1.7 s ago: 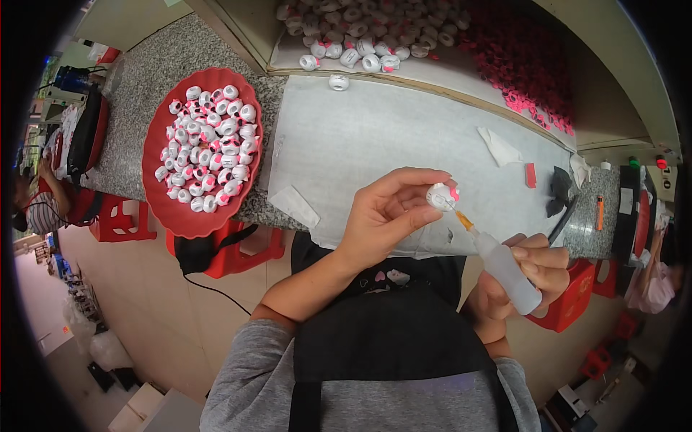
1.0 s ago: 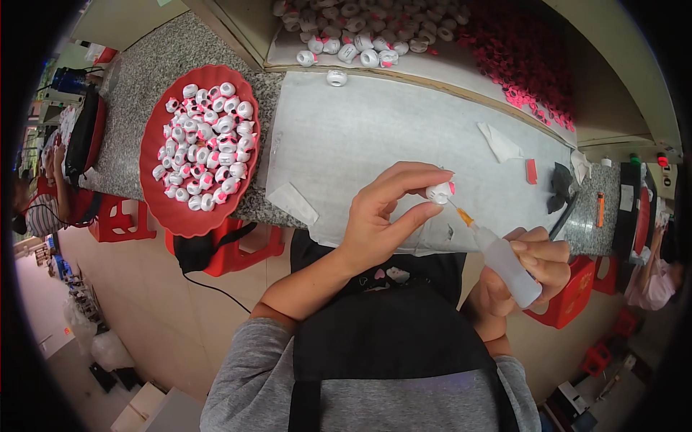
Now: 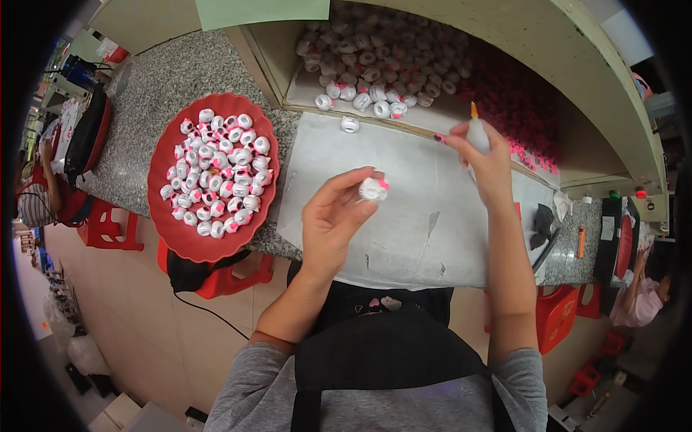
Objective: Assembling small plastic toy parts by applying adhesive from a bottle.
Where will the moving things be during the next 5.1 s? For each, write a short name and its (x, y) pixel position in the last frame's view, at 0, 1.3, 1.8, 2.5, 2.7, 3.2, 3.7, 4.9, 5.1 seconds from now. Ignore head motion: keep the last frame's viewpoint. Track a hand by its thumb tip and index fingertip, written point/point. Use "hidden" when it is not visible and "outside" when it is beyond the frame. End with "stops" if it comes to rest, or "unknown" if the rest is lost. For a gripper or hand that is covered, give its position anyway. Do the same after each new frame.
translucent glue bottle with orange nozzle: (477, 137) (483, 249) (475, 255) (476, 263) (477, 262) (475, 259) (472, 255) (531, 277) (518, 296)
white toy head with pink bow: (374, 189) (443, 242) (447, 249) (446, 262) (447, 260) (447, 256) (439, 255) hidden hidden
white toy head with pink bow: (349, 124) (349, 124) (349, 124) (349, 124) (349, 124) (349, 124) (349, 124) (444, 226) (443, 237)
small pink and black plastic piece: (439, 138) (441, 248) (448, 257) (448, 268) (450, 267) (450, 262) (444, 260) hidden hidden
left hand: (372, 205)/(363, 167) (437, 256)/(447, 235) (436, 261)/(442, 237) (438, 274)/(441, 258) (437, 274)/(442, 257) (437, 269)/(446, 250) (433, 276)/(437, 259) (438, 240)/(440, 208) (436, 254)/(439, 219)
right hand: (451, 141)/(455, 135) (454, 251)/(461, 246) (442, 265)/(452, 232) (444, 274)/(452, 249) (445, 274)/(453, 250) (449, 267)/(453, 243) (443, 267)/(448, 241) (523, 285)/(537, 258) (508, 318)/(533, 284)

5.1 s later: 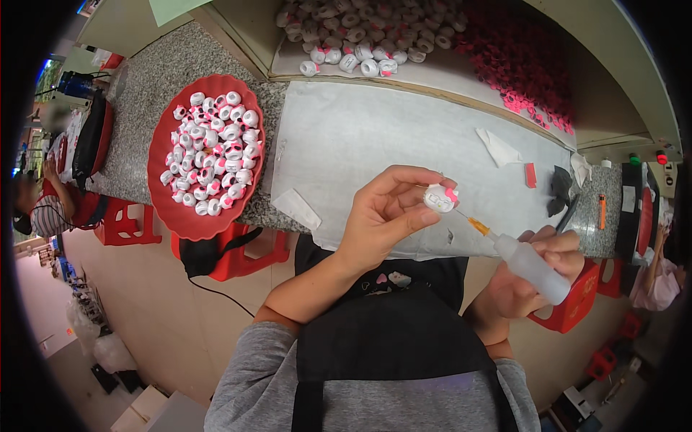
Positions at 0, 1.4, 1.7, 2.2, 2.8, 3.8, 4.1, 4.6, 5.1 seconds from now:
translucent glue bottle with orange nozzle: (530, 267) (506, 283) (505, 283) (509, 266) (492, 77) (502, 216) (500, 215) (484, 219) (488, 226)
white toy head with pink bow: (440, 198) (440, 202) (441, 206) (435, 195) (365, 154) (448, 198) (447, 201) (446, 210) (449, 221)
small pink and black plastic piece: hidden hidden hidden hidden hidden (448, 208) (445, 207) (446, 218) (451, 228)
left hand: (434, 217)/(435, 178) (435, 225)/(438, 185) (439, 228)/(444, 194) (432, 217)/(437, 185) (370, 176)/(357, 136) (435, 207)/(449, 183) (437, 213)/(447, 190) (433, 221)/(442, 195) (436, 235)/(448, 212)
right hand: (518, 294)/(548, 254) (489, 295)/(524, 275) (496, 291)/(521, 274) (484, 279)/(530, 257) (481, 80)/(499, 80) (460, 213)/(466, 206) (458, 209)/(467, 203) (437, 226)/(448, 193) (442, 237)/(455, 208)

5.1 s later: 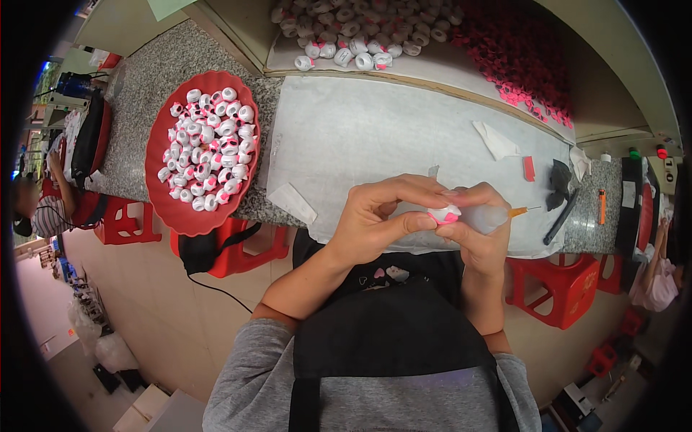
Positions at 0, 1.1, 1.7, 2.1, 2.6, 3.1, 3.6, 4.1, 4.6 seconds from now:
translucent glue bottle with orange nozzle: (484, 218) (462, 196) (500, 196) (486, 191) (491, 190) (488, 189) (593, 216) (595, 224) (517, 213)
white toy head with pink bow: (444, 213) (255, 156) hidden hidden hidden hidden hidden hidden hidden
plain white toy head: hidden hidden hidden (427, 99) (454, 153) (463, 173) (592, 204) (587, 203) (587, 203)
white toy head with pink bow: (382, 60) (382, 60) (382, 60) (382, 60) (382, 60) (387, 70) (394, 83) (402, 99) (420, 181)
left hand: (431, 227)/(443, 204) (283, 175)/(253, 157) (412, 47)/(418, 40) (428, 105)/(434, 89) (446, 159)/(449, 140) (398, 78)/(402, 57) (373, 66)/(368, 56) (399, 113)/(398, 87) (415, 198)/(411, 167)
right hand: (437, 229)/(450, 200) (429, 202)/(429, 153) (500, 197)/(501, 174) (487, 194)/(483, 167) (464, 190)/(475, 160) (460, 188)/(470, 172) (586, 210)/(596, 216) (589, 223)/(602, 219) (506, 228)/(520, 195)

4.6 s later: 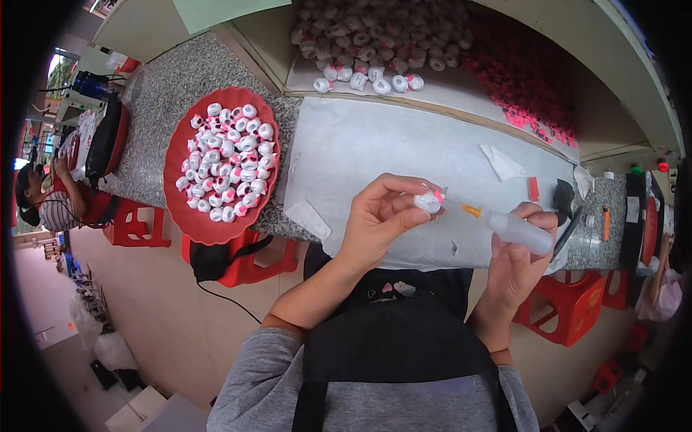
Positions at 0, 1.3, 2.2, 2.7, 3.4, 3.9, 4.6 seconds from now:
translucent glue bottle with orange nozzle: (519, 231) (499, 272) (491, 275) (504, 254) (499, 88) (501, 91) (498, 208)
white toy head with pink bow: (429, 201) (427, 206) (431, 212) (425, 202) (377, 171) (376, 170) (416, 187)
left hand: (425, 217)/(422, 188) (426, 227)/(424, 191) (429, 230)/(433, 203) (423, 222)/(425, 190) (379, 189)/(370, 155) (381, 189)/(371, 154) (416, 208)/(413, 173)
right hand: (508, 245)/(522, 214) (474, 286)/(518, 264) (473, 283)/(509, 268) (483, 267)/(525, 244) (489, 90)/(505, 89) (501, 100)/(508, 93) (465, 207)/(470, 201)

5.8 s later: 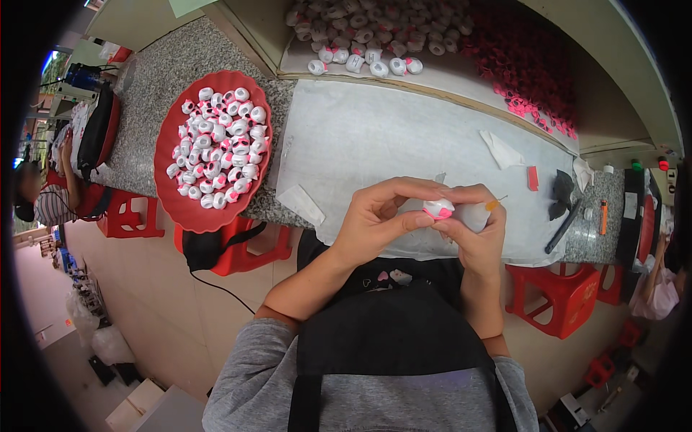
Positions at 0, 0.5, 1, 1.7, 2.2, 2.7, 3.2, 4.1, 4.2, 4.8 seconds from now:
translucent glue bottle with orange nozzle: (475, 216) (477, 217) (472, 212) (469, 202) (509, 162) (466, 224) (467, 204) (485, 200) (490, 201) (497, 208)
white toy head with pink bow: (438, 208) (441, 210) (437, 205) (428, 193) (424, 184) (420, 190) (430, 194) hidden hidden hidden
plain white toy head: (378, 69) (378, 69) (378, 69) (378, 69) (378, 69) (378, 69) (378, 69) (376, 71) (373, 68) (439, 161)
small pink and black plastic piece: (439, 217) (443, 217) (433, 212) (432, 203) (430, 192) (432, 197) (434, 202) hidden hidden hidden
folded white tissue: (502, 150) (502, 150) (502, 150) (502, 150) (489, 144) (426, 193) (476, 159) stops
left hand: (428, 219)/(437, 194) (429, 224)/(437, 199) (426, 219)/(435, 195) (422, 202)/(427, 183) (418, 196)/(420, 176) (422, 201)/(420, 177) (423, 206)/(425, 184) (377, 78)/(373, 62) (378, 78)/(375, 62) (428, 169)/(437, 144)
right hand: (434, 224)/(447, 194) (437, 227)/(445, 202) (436, 220)/(446, 194) (439, 207)/(435, 180) (509, 160)/(512, 150) (445, 209)/(446, 197) (426, 210)/(432, 182) (476, 199)/(479, 169) (478, 200)/(481, 170) (498, 216)/(496, 182)

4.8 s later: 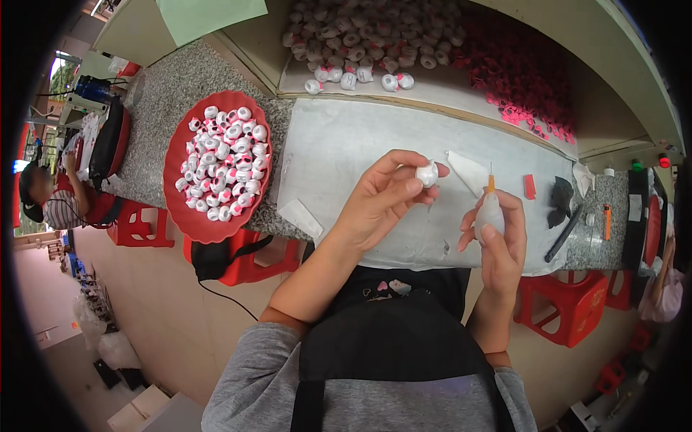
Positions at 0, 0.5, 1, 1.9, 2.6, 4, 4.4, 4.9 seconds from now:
translucent glue bottle with orange nozzle: (489, 218) (486, 225) (558, 243) (598, 248) (531, 207) (482, 259) stops
plain white toy head: (427, 174) (433, 190) (544, 218) (586, 236) hidden hidden hidden hidden
white toy head with pink bow: (405, 80) (405, 80) (405, 80) (431, 145) (401, 185) (417, 199) stops
left hand: (416, 182)/(425, 158) (425, 193)/(435, 166) (456, 156)/(462, 134) (436, 164)/(435, 129) (403, 195)/(409, 174) (418, 216)/(418, 182) (418, 217)/(419, 182) (421, 221)/(424, 184)
right hand: (488, 227)/(488, 193) (468, 224)/(486, 205) (543, 229)/(554, 212) (592, 242)/(603, 236) (531, 221)/(543, 190) (455, 277)/(504, 250) (454, 275)/(507, 248) (447, 277)/(503, 247)

